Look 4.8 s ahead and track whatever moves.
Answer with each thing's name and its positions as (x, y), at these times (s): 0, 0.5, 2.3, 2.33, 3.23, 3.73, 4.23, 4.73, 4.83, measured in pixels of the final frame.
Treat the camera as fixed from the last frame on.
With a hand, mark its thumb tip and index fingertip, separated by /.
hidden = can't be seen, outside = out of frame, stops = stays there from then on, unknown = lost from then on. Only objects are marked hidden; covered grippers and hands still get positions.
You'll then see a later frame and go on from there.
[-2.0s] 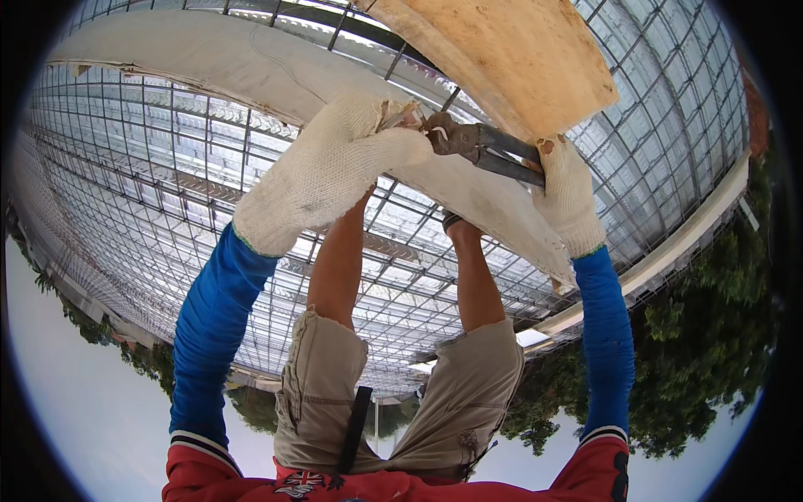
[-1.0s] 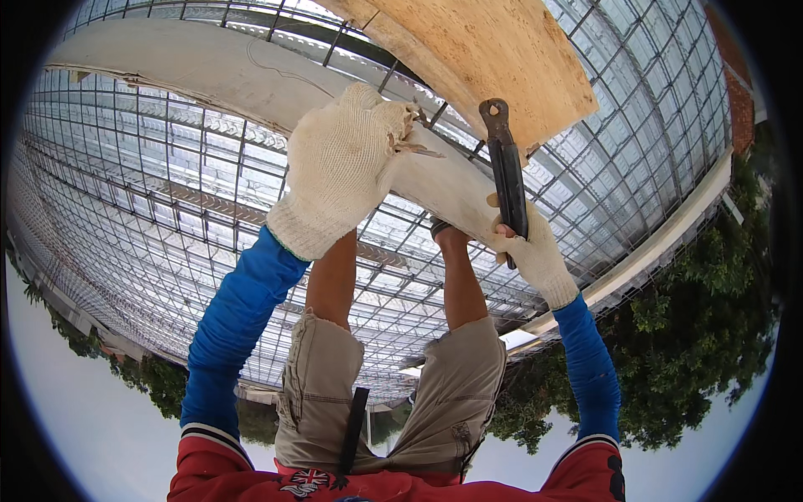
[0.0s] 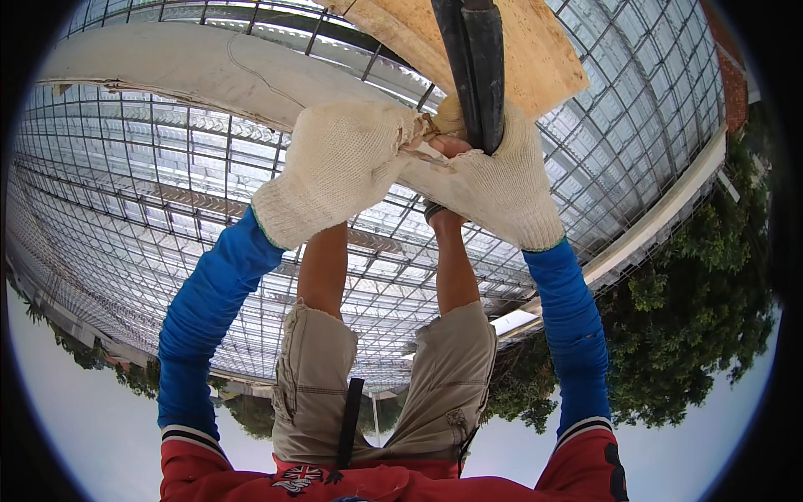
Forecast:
black-handled pincers: (477, 56) (459, 51) (525, 107) (529, 106) (521, 113) (502, 103) (513, 103) (512, 107) (537, 108)
rusty nail: (424, 129) (432, 123) (468, 177) (469, 175) (470, 159) (466, 149) (447, 133) (457, 135) (460, 135)
thin tie wire: (270, 85) (285, 91) (316, 107) (316, 105) (332, 114) (316, 108) (330, 113) (324, 102) (332, 99)
left hand: (401, 157)/(399, 133) (397, 159)/(405, 134) (443, 198)/(442, 176) (443, 197)/(441, 174) (456, 187)/(447, 176) (444, 173)/(439, 148) (438, 159)/(431, 137) (435, 158)/(431, 151) (438, 169)/(432, 163)
right hand: (417, 159)/(445, 109) (440, 153)/(454, 114) (459, 180)/(464, 150) (461, 177)/(467, 147) (460, 188)/(471, 165) (461, 181)/(473, 171) (462, 165)/(470, 155) (459, 168)/(470, 159) (473, 164)/(477, 166)

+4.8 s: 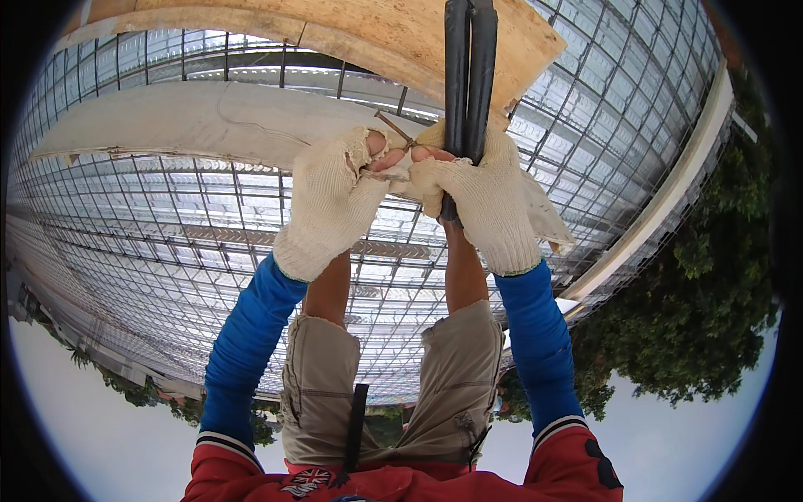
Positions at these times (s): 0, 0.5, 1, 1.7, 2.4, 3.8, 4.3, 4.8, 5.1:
black-handled pincers: (469, 78) (458, 74) (422, 70) (385, 63) (392, 68) (433, 97) (458, 97) (442, 95) (447, 87)
rusty nail: (395, 128) (410, 127) hidden hidden (357, 139) (374, 141) (386, 148) (381, 168) (379, 172)
thin tie wire: (270, 129) (275, 133) (261, 127) (249, 124) (247, 129) (267, 138) (293, 142) (292, 151) (303, 148)
bunch of rusty nails: hidden (357, 114) (334, 117) (304, 122) (309, 119) (362, 161) (308, 168) (358, 169) (342, 154)
left hand: (385, 166)/(376, 162) (380, 139)/(377, 121) (399, 161)/(388, 142) (337, 132)/(343, 127) (341, 140)/(338, 134) (395, 179)/(389, 161) (360, 175)/(349, 154) (376, 181)/(354, 169) (367, 184)/(363, 201)
right hand: (412, 154)/(426, 154) (417, 159)/(442, 129) (397, 161)/(418, 134) (369, 145)/(374, 130) (379, 147)/(390, 127) (411, 145)/(397, 151) (419, 156)/(417, 158) (398, 179)/(402, 149) (401, 172)/(413, 137)

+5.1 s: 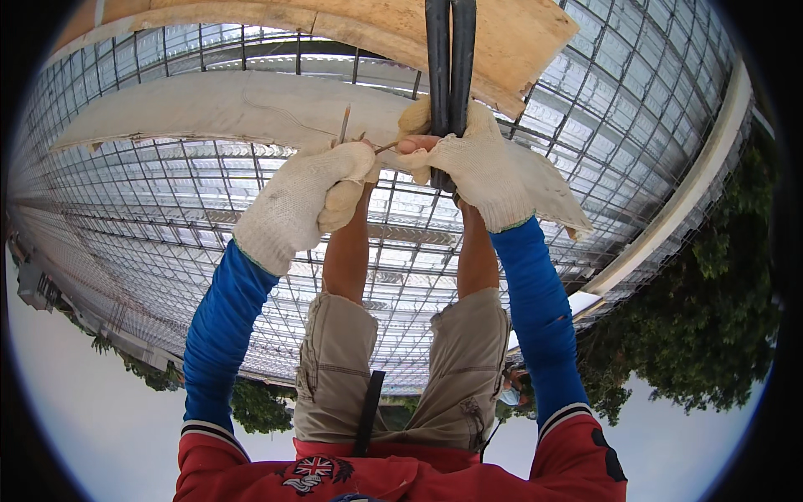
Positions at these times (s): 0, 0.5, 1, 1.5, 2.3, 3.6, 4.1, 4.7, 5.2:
black-handled pincers: (449, 65) (504, 51) (548, 253) outside hidden (561, 312) (566, 318) stops
thin tie wire: (311, 127) (351, 105) hidden hidden hidden hidden hidden hidden hidden
bunch of rusty nails: (346, 131) (301, 242) (265, 358) outside outside hidden hidden hidden hidden
left hand: (370, 158)/(367, 175) (318, 253)/(321, 255) (296, 374)/(306, 386) outside outside (514, 362)/(513, 348) (510, 344)/(502, 335) (524, 366)/(520, 356) (511, 348)/(514, 331)
right hand: (405, 147)/(420, 115) (450, 98)/(458, 91) (502, 311)/(509, 288) outside outside (528, 342)/(531, 335) (532, 352)/(534, 345) stops

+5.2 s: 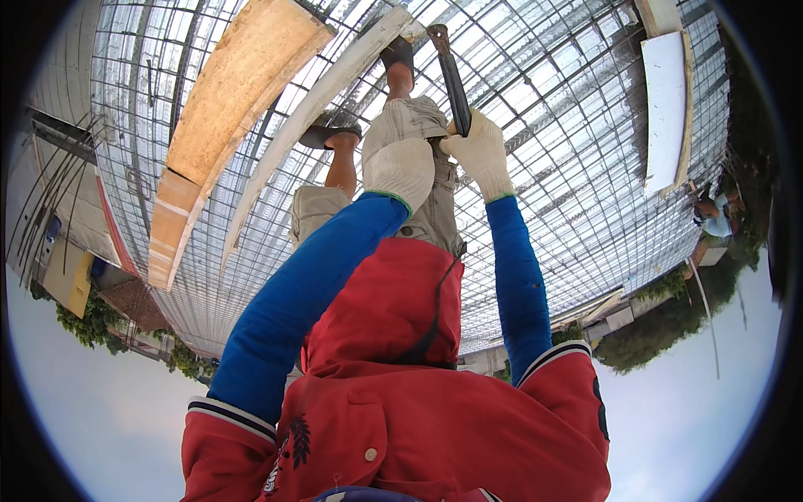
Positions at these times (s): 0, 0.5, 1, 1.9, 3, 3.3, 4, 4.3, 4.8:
black-handled pincers: (453, 85) (454, 86) (457, 101) (421, 60) (342, 20) (335, 14) (359, 73) (348, 52) (346, 54)
long plywood board with one grey face and cleats: (299, 120) (299, 120) (299, 120) (278, 92) (268, 89) stops
left hand: (424, 157)/(418, 144) (419, 166)/(408, 151) (392, 147)/(389, 141) (286, 49)/(284, 43) (312, 28)/(285, 6) (319, 29)/(290, 5) (327, 31)/(307, 14) (343, 18)/(346, 22) (330, 1)/(335, 2)
right hand: (448, 142)/(458, 134) (445, 142)/(457, 135) (455, 148)/(465, 142) (433, 88)/(442, 88) (340, 26)/(341, 35) (332, 24)/(336, 28) (361, 108)/(364, 105) (355, 88)/(358, 85) (349, 64)/(349, 67)

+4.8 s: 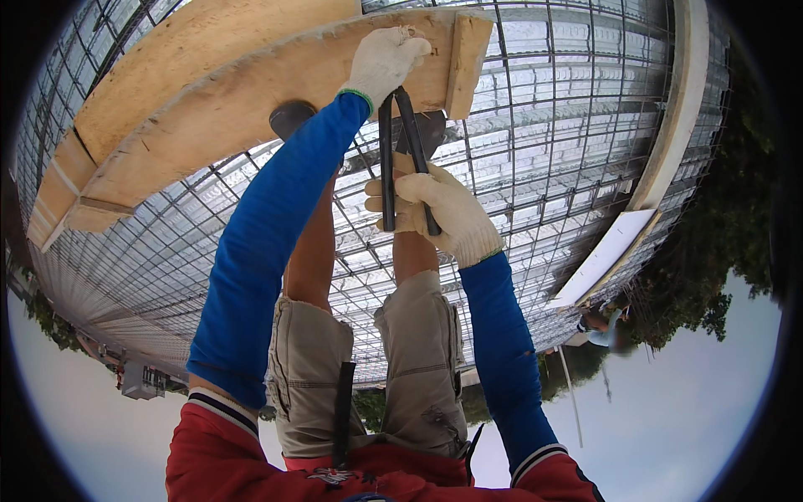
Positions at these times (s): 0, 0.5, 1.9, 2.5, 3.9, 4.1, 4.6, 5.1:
black-handled pincers: (403, 151) (440, 115) (440, 104) (436, 151) (433, 88) (433, 89) (499, 197) (459, 190)
left hand: (416, 40)/(414, 42) (402, 39)/(395, 26) (408, 70)/(403, 62) (420, 58)/(434, 72) (395, 42)/(385, 48) (400, 50)/(388, 54) (412, 53)/(400, 71) (431, 103)/(434, 113)
right hand: (408, 180)/(390, 168) (440, 136)/(422, 131) (432, 138)/(425, 137) (431, 222)/(437, 214) (422, 125)/(431, 128) (421, 134)/(428, 136) (484, 267)/(483, 241) (454, 264)/(457, 235)

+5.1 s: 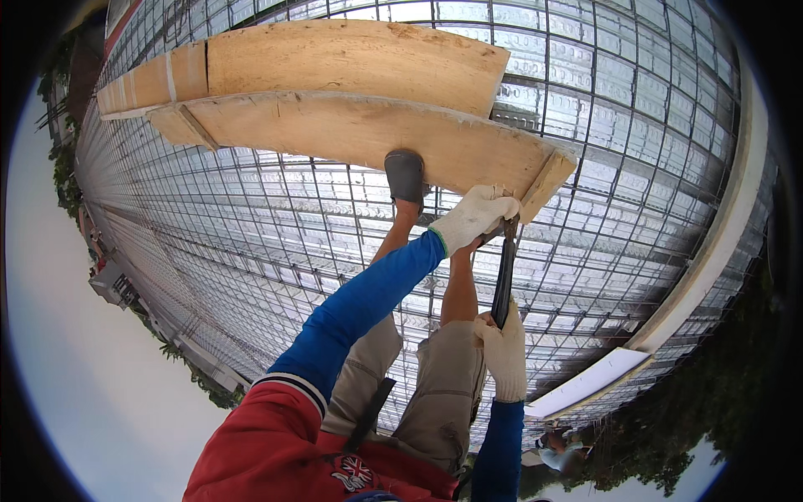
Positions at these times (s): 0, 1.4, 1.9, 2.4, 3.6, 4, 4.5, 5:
black-handled pincers: (504, 274) (304, 143) (307, 144) (307, 140) (294, 232) (298, 250) (249, 270) (143, 207)
left hand: (513, 208)/(511, 215) (255, 162)/(254, 165) (267, 164)/(272, 166) (283, 96)/(287, 102) (257, 187)/(260, 189) (221, 249)/(223, 244) (190, 284)/(192, 279) (163, 266)/(167, 261)
right hand: (479, 322)/(489, 304) (305, 167)/(320, 165) (311, 171)/(318, 168) (309, 175)/(318, 166) (301, 277)/(307, 247) (303, 296)/(309, 268) (249, 303)/(258, 295) (140, 230)/(152, 213)

